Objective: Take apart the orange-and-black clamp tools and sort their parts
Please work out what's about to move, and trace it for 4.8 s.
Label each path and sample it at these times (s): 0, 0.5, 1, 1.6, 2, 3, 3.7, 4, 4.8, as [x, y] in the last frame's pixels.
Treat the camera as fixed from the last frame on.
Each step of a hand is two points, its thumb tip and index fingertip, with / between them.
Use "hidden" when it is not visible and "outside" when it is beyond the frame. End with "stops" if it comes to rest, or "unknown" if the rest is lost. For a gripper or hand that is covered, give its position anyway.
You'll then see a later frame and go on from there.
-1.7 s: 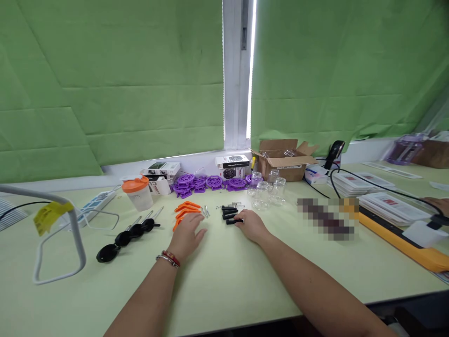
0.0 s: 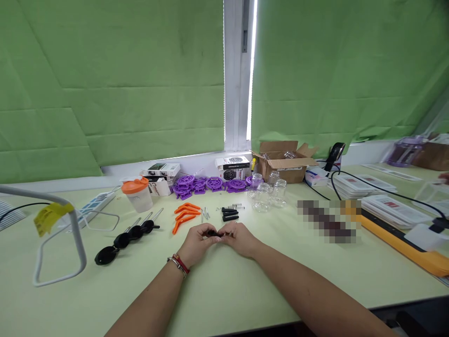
small metal spring: hidden hidden hidden hidden hidden hidden hidden [239, 207] [225, 210]
left hand: [220, 238]/[218, 236] [215, 231]/[211, 234] [215, 232]/[212, 233] stops
right hand: [221, 238]/[216, 240] [235, 209]/[230, 210] [228, 204]/[223, 205] [225, 206]/[223, 207] [227, 205]/[224, 207] [214, 224]/[209, 227] [229, 208]/[224, 208] [245, 207]/[240, 207] [228, 213]/[224, 210]

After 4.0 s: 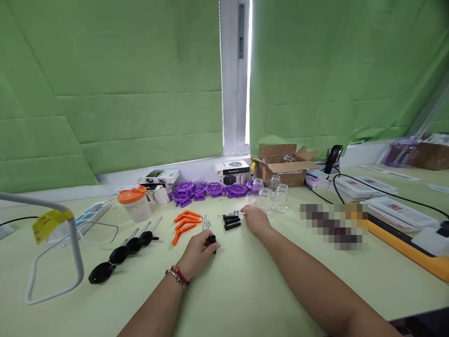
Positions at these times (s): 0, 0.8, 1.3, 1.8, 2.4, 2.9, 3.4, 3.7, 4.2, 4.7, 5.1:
black plastic clamp handle: [211, 241] [211, 241] [214, 242] [212, 243] [210, 244] [204, 246] [191, 251] [188, 253] stops
black plastic clamp handle: [232, 226] [232, 226] [232, 226] [232, 226] [232, 226] [232, 226] [232, 226] [232, 226] [232, 226] [232, 228] [222, 229]
small metal spring: [241, 214] [227, 219] [217, 234] [214, 239] hidden hidden hidden hidden hidden hidden hidden
left hand: [219, 243]/[216, 245] [221, 244]/[217, 245] [221, 246]/[220, 245] [220, 246]/[219, 246] [219, 247]/[218, 244] [210, 243]/[207, 238] [197, 247]/[196, 242] [196, 250]/[196, 243] [194, 249]/[195, 241] [192, 248]/[190, 242] [207, 237]/[205, 225]
right hand: [247, 214]/[242, 214] [231, 222]/[226, 219] [224, 235]/[218, 238] [217, 238]/[214, 242] [216, 240]/[212, 245] [234, 216]/[228, 217] [244, 211]/[240, 212] [243, 216]/[239, 215] [236, 229]/[232, 226] [236, 229]/[232, 227] [227, 232]/[225, 230]

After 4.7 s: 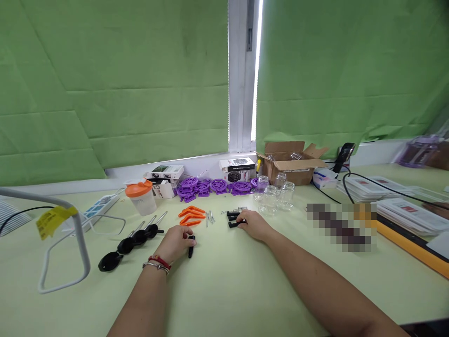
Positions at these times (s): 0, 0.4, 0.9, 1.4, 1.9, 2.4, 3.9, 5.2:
black plastic clamp handle: [236, 224] [226, 224] [216, 234] stops
left hand: [196, 242]/[194, 236] [211, 232]/[209, 220] [220, 234]/[219, 236] [221, 237]/[220, 238] stops
right hand: [240, 225]/[236, 224] [231, 228]/[229, 226] [218, 242]/[218, 239] [218, 241]/[219, 241] [229, 217]/[227, 215] [231, 208]/[229, 209] [229, 211]/[227, 212] [222, 229]/[219, 232]

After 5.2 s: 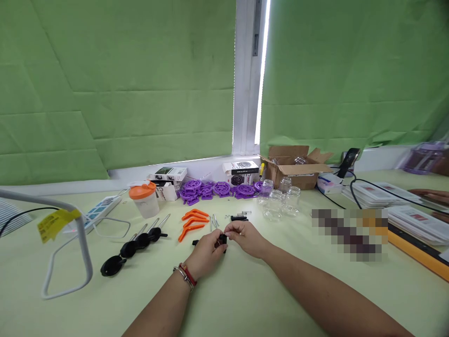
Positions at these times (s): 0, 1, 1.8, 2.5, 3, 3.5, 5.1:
black plastic clamp handle: [222, 240] [223, 238] [224, 239] [224, 239] [224, 239] [223, 241] [201, 251]
small metal spring: hidden [245, 213] [237, 205] [229, 230] [224, 231] [224, 237] hidden
left hand: [226, 245]/[226, 244] [226, 245]/[224, 246] [227, 245]/[225, 245] [227, 245]/[225, 245] [226, 246]/[226, 245] [226, 246]/[226, 245] [196, 245]/[195, 246]
right hand: [227, 234]/[225, 237] [252, 215]/[245, 214] [242, 208]/[242, 206] [229, 222]/[231, 229] [225, 226]/[226, 231] [226, 237]/[226, 243] [202, 238]/[201, 239]

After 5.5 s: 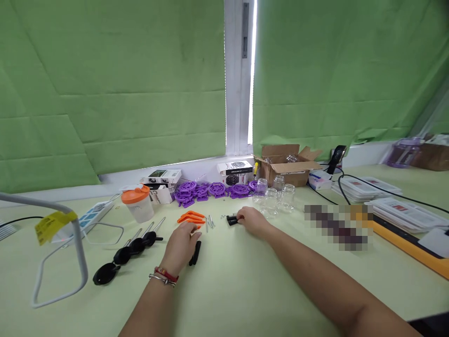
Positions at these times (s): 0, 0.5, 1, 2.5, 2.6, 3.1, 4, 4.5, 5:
black plastic clamp handle: [234, 222] [235, 226] [217, 238] [218, 244] stops
left hand: [200, 233]/[199, 236] [220, 241]/[218, 242] [226, 241]/[224, 242] [227, 249]/[223, 253] [228, 251]/[224, 253] [227, 249]/[225, 251] [226, 252]/[228, 244] [225, 252]/[226, 247] [227, 253]/[225, 251]
right hand: [239, 221]/[236, 221] [240, 229]/[236, 226] [221, 242]/[220, 243] [233, 214]/[230, 215] [233, 215]/[230, 215] [233, 216]/[231, 218] [223, 239]/[220, 240] [223, 240]/[220, 242] [244, 212]/[240, 213]

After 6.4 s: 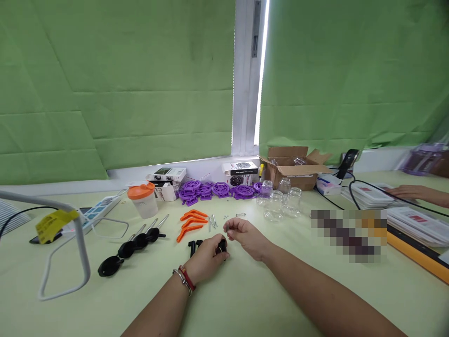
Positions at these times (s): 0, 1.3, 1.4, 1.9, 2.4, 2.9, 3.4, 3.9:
black plastic clamp handle: [222, 245] [221, 247] [221, 247] [222, 246] [215, 249] [206, 251] [205, 256] hidden
black plastic clamp handle: [238, 222] [238, 222] [238, 222] [238, 222] [238, 222] [239, 226] [236, 228] [224, 242]
small metal spring: [227, 227] [223, 240] [223, 240] hidden hidden hidden hidden hidden
left hand: [228, 255]/[226, 252] [228, 255]/[228, 250] [228, 256]/[227, 252] [225, 253]/[227, 241] [218, 252]/[218, 243] [209, 253]/[208, 243] [216, 239]/[214, 225] [227, 242]/[225, 240]
right hand: [228, 233]/[225, 229] [229, 243]/[222, 245] [229, 244]/[221, 247] [229, 240]/[223, 241] [244, 223]/[242, 221] [242, 228]/[240, 228] [234, 231]/[233, 228] [233, 227]/[230, 227]

